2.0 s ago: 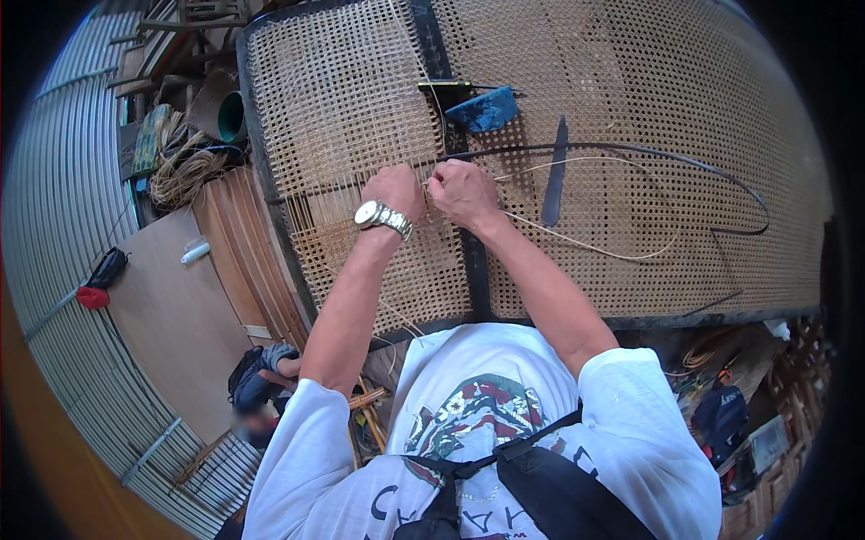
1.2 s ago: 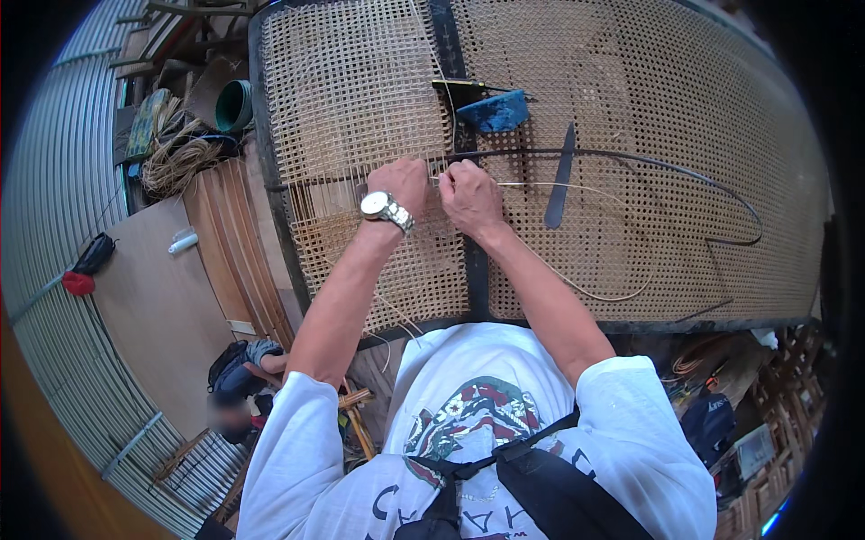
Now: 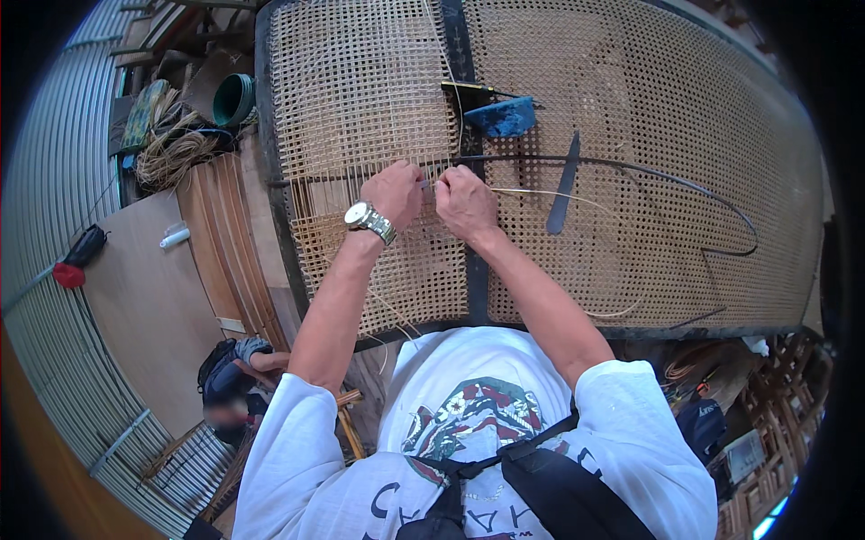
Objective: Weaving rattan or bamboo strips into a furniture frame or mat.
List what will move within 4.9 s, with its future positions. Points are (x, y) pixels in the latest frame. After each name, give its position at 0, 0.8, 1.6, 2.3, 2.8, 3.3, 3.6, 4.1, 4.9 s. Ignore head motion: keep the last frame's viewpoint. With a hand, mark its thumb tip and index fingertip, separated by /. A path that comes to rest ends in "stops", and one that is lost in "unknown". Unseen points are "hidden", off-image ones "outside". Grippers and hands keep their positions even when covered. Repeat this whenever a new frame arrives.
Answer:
long rattan strip: (638, 290) (637, 287) (631, 291) (629, 292) (631, 289) (631, 288) (631, 288) (628, 285) (643, 260)
small silver weaving tool: (424, 184) (413, 188) (414, 191) (414, 188) (413, 186) (401, 178) (426, 186) (425, 179) (239, 244)
left hand: (416, 184)/(416, 179) (402, 191)/(403, 187) (406, 192)/(401, 192) (406, 190)/(403, 190) (406, 187)/(400, 186) (410, 190)/(407, 183) (421, 192)/(421, 183) (420, 190)/(413, 183) (277, 217)/(278, 221)
right hand: (441, 183)/(446, 183) (439, 185)/(445, 183) (439, 189)/(442, 189) (438, 189)/(442, 189) (437, 190)/(442, 190) (436, 188)/(440, 188) (437, 190)/(441, 189) (438, 192)/(442, 188) (357, 213)/(356, 214)

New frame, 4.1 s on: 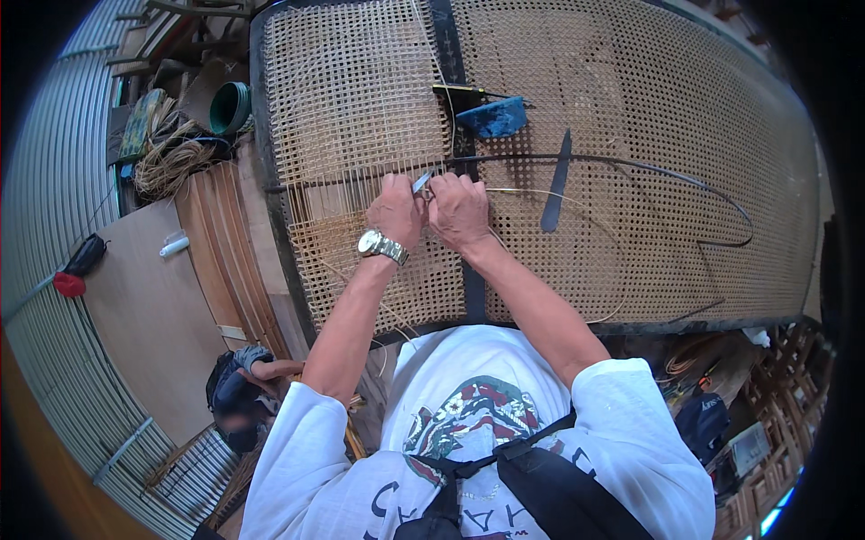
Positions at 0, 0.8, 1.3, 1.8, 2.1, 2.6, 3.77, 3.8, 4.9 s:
long rattan strip: (624, 281) (637, 256) stops
small silver weaving tool: (420, 182) (239, 249) (329, 221) (281, 156) (293, 174) (326, 243) (363, 259) (368, 254) (330, 216)
yellow-handled pruning shears: hidden hidden hidden (675, 423) (675, 423) (679, 389) (700, 383) (703, 392) (379, 277)
short rattan piece: hidden (316, 218) (374, 192) hidden hidden hidden hidden hidden (379, 225)
left hand: (415, 194)/(408, 187) (276, 222)/(277, 226) (327, 182)/(336, 180) (284, 135)/(295, 127) (299, 144)/(306, 133) (336, 210)/(331, 195) (363, 222)/(364, 220) (363, 223)/(364, 221) (359, 216)/(365, 210)
right hand: (433, 195)/(437, 191) (353, 217)/(353, 217) (419, 221)/(423, 206) (619, 359)/(617, 356) (606, 388)/(605, 390) (668, 388)/(670, 387) (709, 400)/(707, 396) (712, 406)/(710, 398) (380, 259)/(387, 225)

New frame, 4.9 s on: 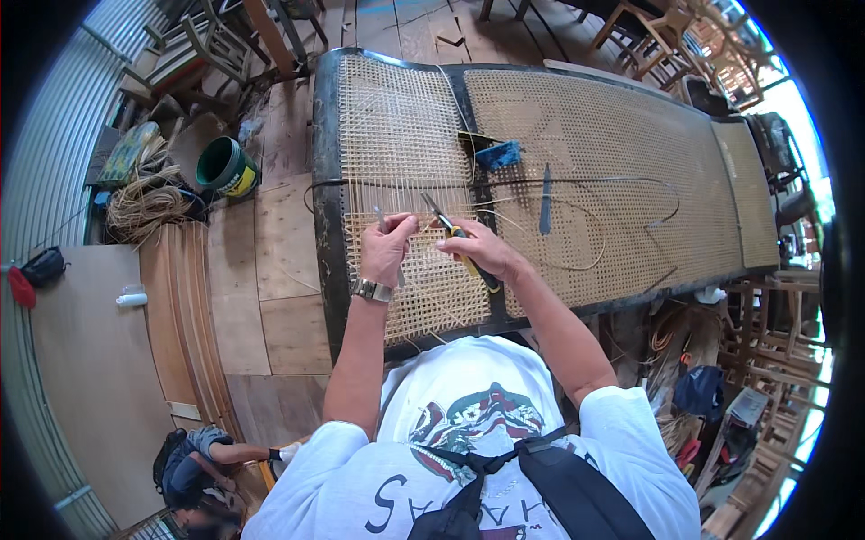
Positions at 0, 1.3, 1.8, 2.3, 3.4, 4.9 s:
small silver weaving tool: (381, 220) (339, 239) (315, 245) hidden (427, 215) (442, 212)
yellow-handled pruning shears: (457, 239) (534, 293) (643, 269) (651, 264) stops
short rattan piece: (426, 228) hidden hidden hidden (450, 212) (450, 210)
left hand: (412, 218)/(413, 217) (355, 209)/(351, 214) (330, 210)/(326, 214) (353, 217)/(346, 221) (424, 212)/(412, 221) (436, 206)/(432, 210)
right hand: (439, 244)/(432, 229) (512, 321)/(528, 291) (623, 282)/(642, 258) (567, 247)/(590, 221) (461, 213)/(460, 214) (460, 208)/(458, 212)

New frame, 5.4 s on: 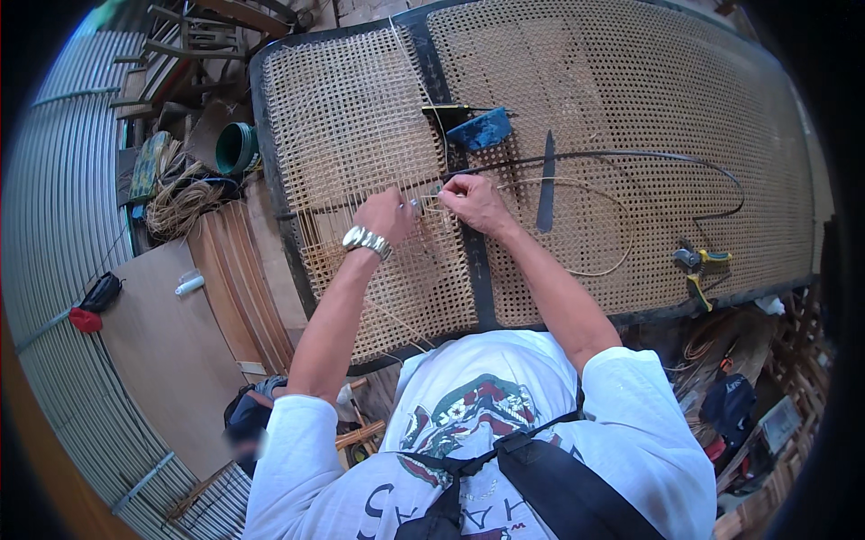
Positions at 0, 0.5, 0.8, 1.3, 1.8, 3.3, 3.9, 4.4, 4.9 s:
left hand: (405, 206)/(394, 209) (413, 204)/(401, 205) (413, 205)/(401, 204) (411, 191)/(401, 203) (309, 230)/(302, 241) (394, 208)/(396, 208) (394, 214)/(387, 218) (397, 204)/(390, 206) (403, 202)/(390, 204)
right hand: (444, 195)/(446, 195) (444, 195)/(447, 196) (446, 192)/(450, 194) (426, 202)/(433, 202) (431, 207)/(433, 200) (446, 182)/(452, 183) stops

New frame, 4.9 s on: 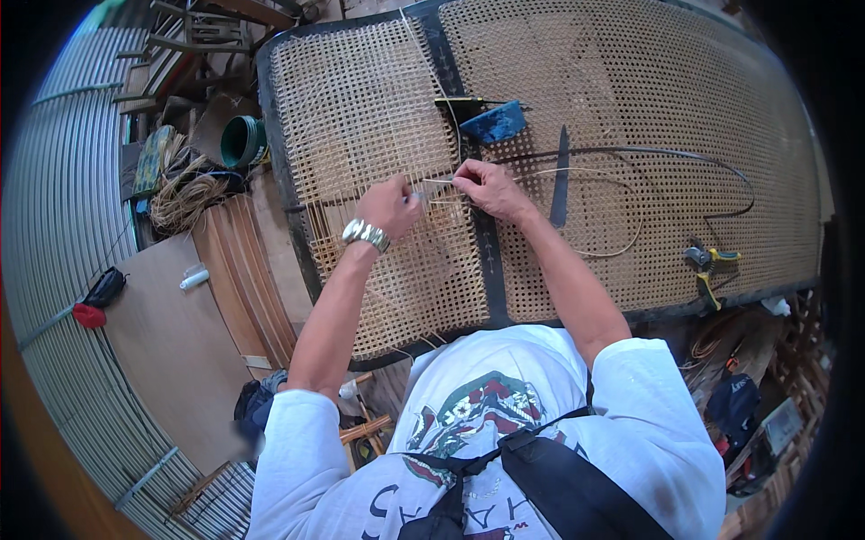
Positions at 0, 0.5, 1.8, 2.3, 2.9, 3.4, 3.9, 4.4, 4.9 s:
small silver weaving tool: (414, 198) (416, 196) hidden (399, 204) stops
left hand: (413, 195)/(400, 197) (410, 202)/(402, 197) (301, 220)/(300, 222) (392, 203)/(391, 203) (386, 207)/(387, 208) (395, 202)/(387, 206) (387, 202)/(389, 201) stops
right hand: (454, 181)/(457, 182) (453, 189)/(457, 188) (376, 194)/(376, 180) (461, 176)/(460, 175) stops

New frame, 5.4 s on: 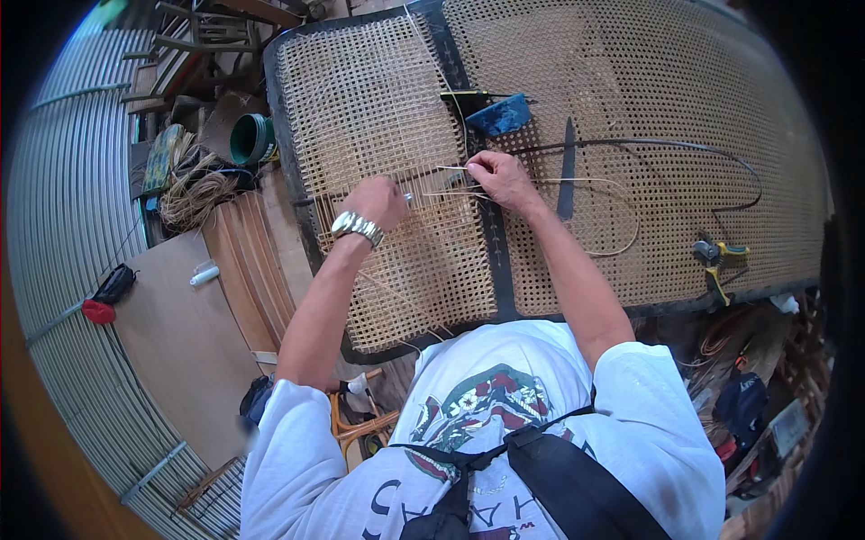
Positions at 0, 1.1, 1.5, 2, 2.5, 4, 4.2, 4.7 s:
short rattan piece: (451, 167) (453, 170) (447, 176) (439, 190) hidden (466, 155) stops
left hand: (394, 198)/(387, 200) (404, 197)/(393, 198) (411, 195)/(403, 195) (414, 197)/(403, 197) (405, 195)/(402, 193) (389, 203)/(391, 199) (389, 205)/(396, 202) (377, 209)/(390, 202)
right hand: (471, 166)/(470, 166) (470, 167)/(470, 168) (465, 173)/(466, 173) (454, 186)/(455, 186) (413, 196)/(438, 192) (484, 166)/(481, 166) stops

